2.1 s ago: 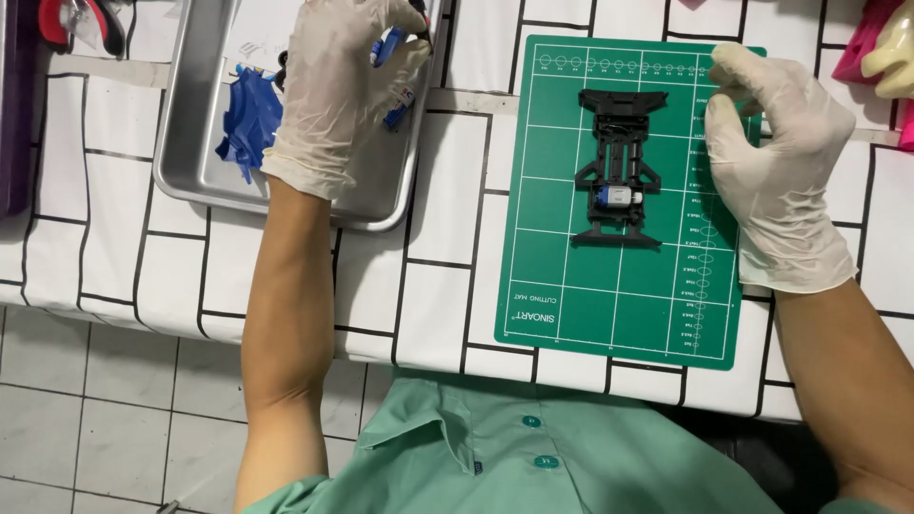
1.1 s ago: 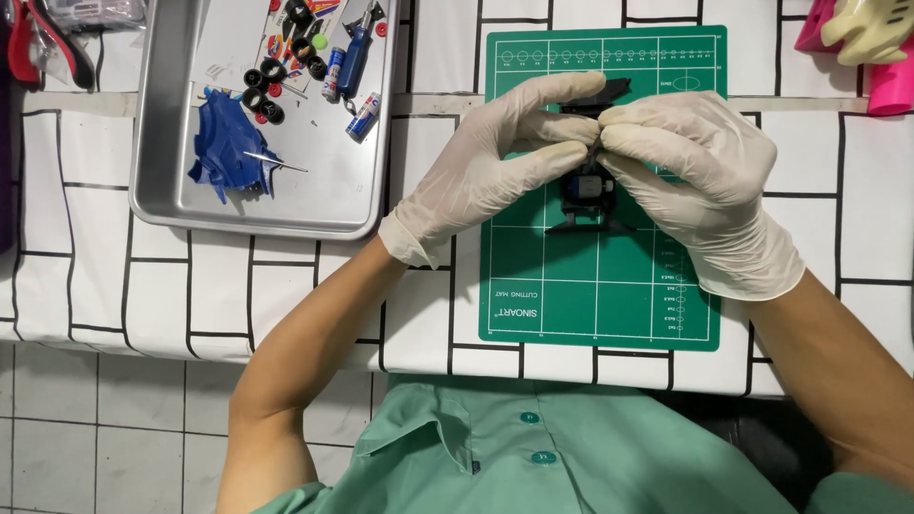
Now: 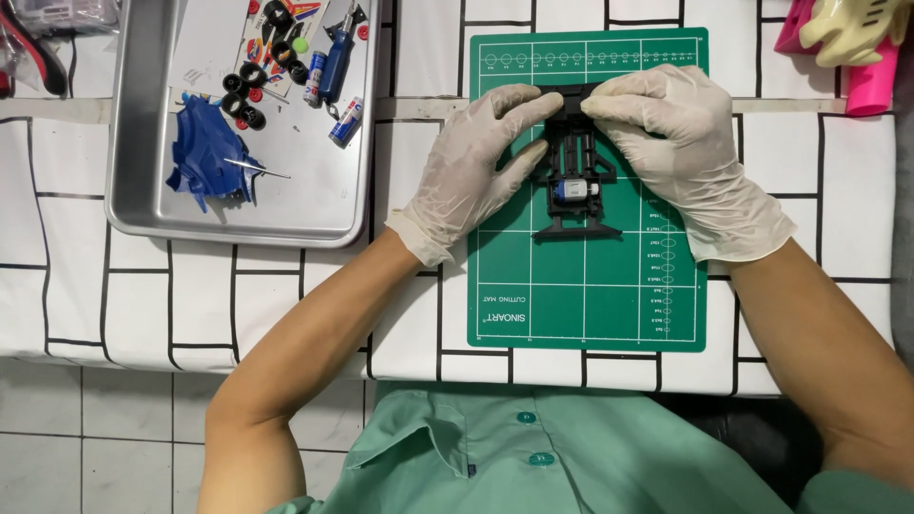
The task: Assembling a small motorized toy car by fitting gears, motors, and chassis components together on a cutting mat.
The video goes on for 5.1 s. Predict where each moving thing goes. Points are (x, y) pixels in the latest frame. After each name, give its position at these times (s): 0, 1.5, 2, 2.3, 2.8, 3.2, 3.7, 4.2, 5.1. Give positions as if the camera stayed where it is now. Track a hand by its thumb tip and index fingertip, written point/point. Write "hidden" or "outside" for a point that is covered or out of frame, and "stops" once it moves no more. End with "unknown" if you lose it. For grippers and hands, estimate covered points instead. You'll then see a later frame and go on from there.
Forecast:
black toy car chassis with motor: (574, 163) (574, 163) (576, 162) (577, 161) (579, 158) (569, 170) (566, 172) (567, 173) (562, 182)
black plastic gear cover: (573, 104) (567, 105) (566, 107) (566, 108) (565, 107) (563, 113) (567, 112) (565, 114) (559, 123)
left hand: (545, 140)/(556, 96) (543, 146)/(559, 110) (545, 149)/(557, 107) (544, 148)/(557, 107) (549, 147)/(555, 104) (550, 123)/(530, 84) (548, 127)/(534, 89) (553, 128)/(553, 95) (550, 134)/(549, 109)
right hand: (589, 111)/(584, 111) (584, 109)/(582, 105) (596, 109)/(583, 106) (587, 108)/(583, 100) (588, 104)/(582, 95) (581, 123)/(582, 108) (591, 122)/(592, 106) (587, 128)/(643, 72) (577, 128)/(613, 55)

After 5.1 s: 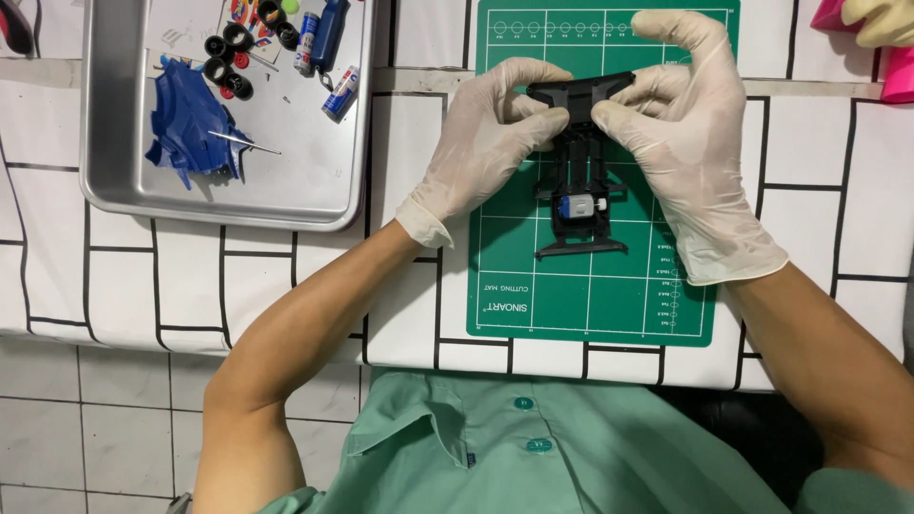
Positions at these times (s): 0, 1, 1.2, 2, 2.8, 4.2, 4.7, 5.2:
left hand: (568, 115)/(568, 87) (562, 108)/(563, 76) (560, 106)/(559, 71) (560, 105)/(559, 65) (558, 114)/(551, 69) (536, 112)/(486, 150) outside/(275, 11) (278, 48)/(279, 29)
right hand: (598, 109)/(645, 28) (590, 132)/(602, 55) (590, 131)/(602, 50) (593, 114)/(599, 59) (587, 111)/(590, 92) (650, 70)/(629, 62) (652, 73)/(630, 64) (657, 69)/(635, 57)

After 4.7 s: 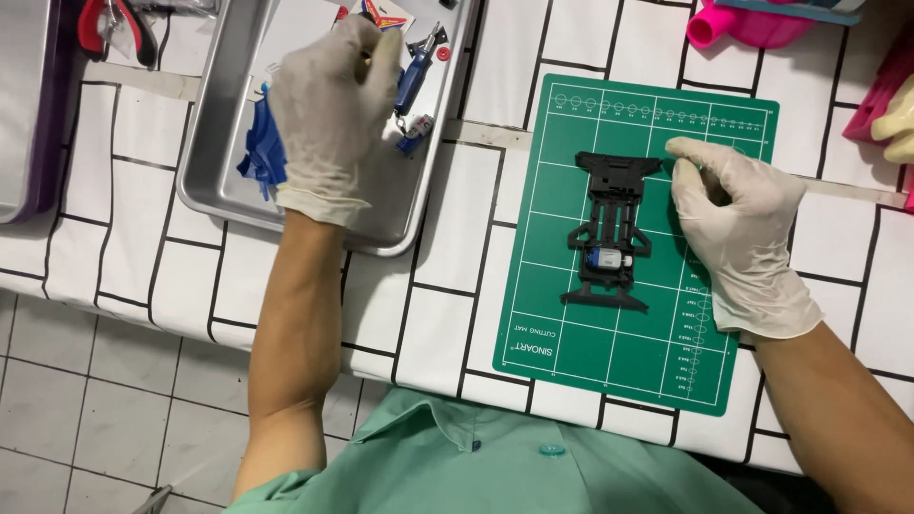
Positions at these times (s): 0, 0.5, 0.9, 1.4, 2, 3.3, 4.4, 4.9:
left hand: (392, 28)/(375, 65) (364, 90)/(370, 76) (336, 87)/(333, 51) (402, 65)/(425, 26) (364, 72)/(403, 42) (340, 101)/(355, 97) (345, 68)/(353, 72) (485, 91)/(501, 90)

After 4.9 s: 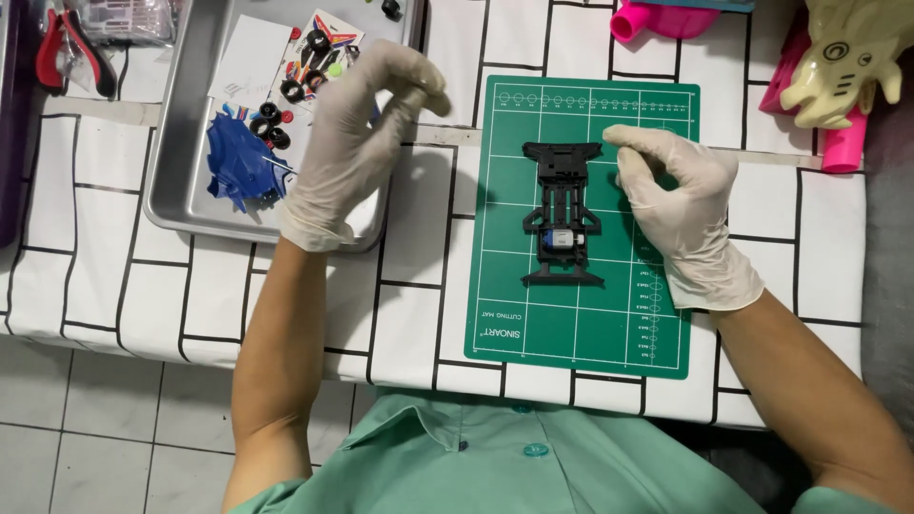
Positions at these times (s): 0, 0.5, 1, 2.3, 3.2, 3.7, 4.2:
thin metal axle: (444, 103) (569, 196) (628, 128) (572, 184) (566, 198) (570, 202) hidden
small black wheel: hidden hidden hidden (552, 185) (554, 193) (555, 202) (560, 206)
left hand: (419, 87)/(431, 82) (570, 195)/(578, 179) (327, 54)/(357, 36) (551, 194)/(565, 161) (555, 204)/(567, 166) (557, 210)/(568, 190) (565, 216)/(575, 196)
right hand: (627, 145)/(611, 132) (570, 200)/(572, 189) (635, 136)/(629, 128) (583, 186)/(577, 183) (582, 193)/(573, 199) (582, 207)/(564, 216) (577, 210)/(567, 222)

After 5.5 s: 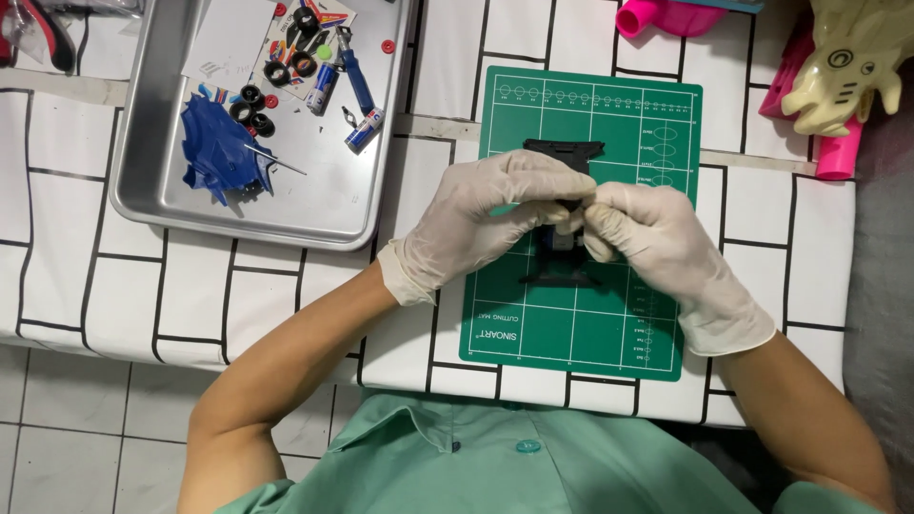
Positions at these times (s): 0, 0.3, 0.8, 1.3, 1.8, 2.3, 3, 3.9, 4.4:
black rubber tire: (303, 64) (303, 64) (303, 64) (303, 64) (303, 64) (303, 64) hidden (363, 57) (558, 209)
left hand: (577, 211)/(596, 179) (567, 220)/(593, 201) (588, 201)/(612, 190) (565, 213)/(576, 181) (574, 218)/(592, 188) (565, 220)/(583, 186) (303, 51)/(309, 32) (349, 75)/(378, 20) (564, 230)/(581, 185)
right hand: (584, 204)/(585, 249) (580, 213)/(576, 251) (587, 207)/(591, 253) (593, 205)/(580, 201) (579, 207)/(576, 249) (578, 212)/(583, 250) (578, 208)/(564, 225) stops

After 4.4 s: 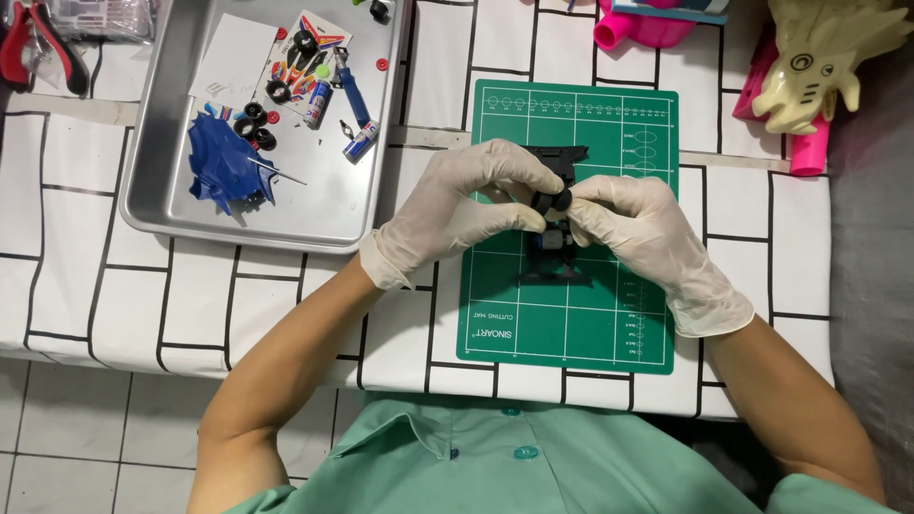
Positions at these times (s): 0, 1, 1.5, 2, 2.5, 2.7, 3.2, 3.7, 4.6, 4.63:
left hand: (551, 225)/(565, 180) (559, 226)/(573, 181) (560, 219)/(570, 176) (560, 220)/(563, 173) (560, 216)/(570, 178) (558, 207)/(564, 168) (556, 221)/(561, 176) (557, 213)/(562, 161) stops

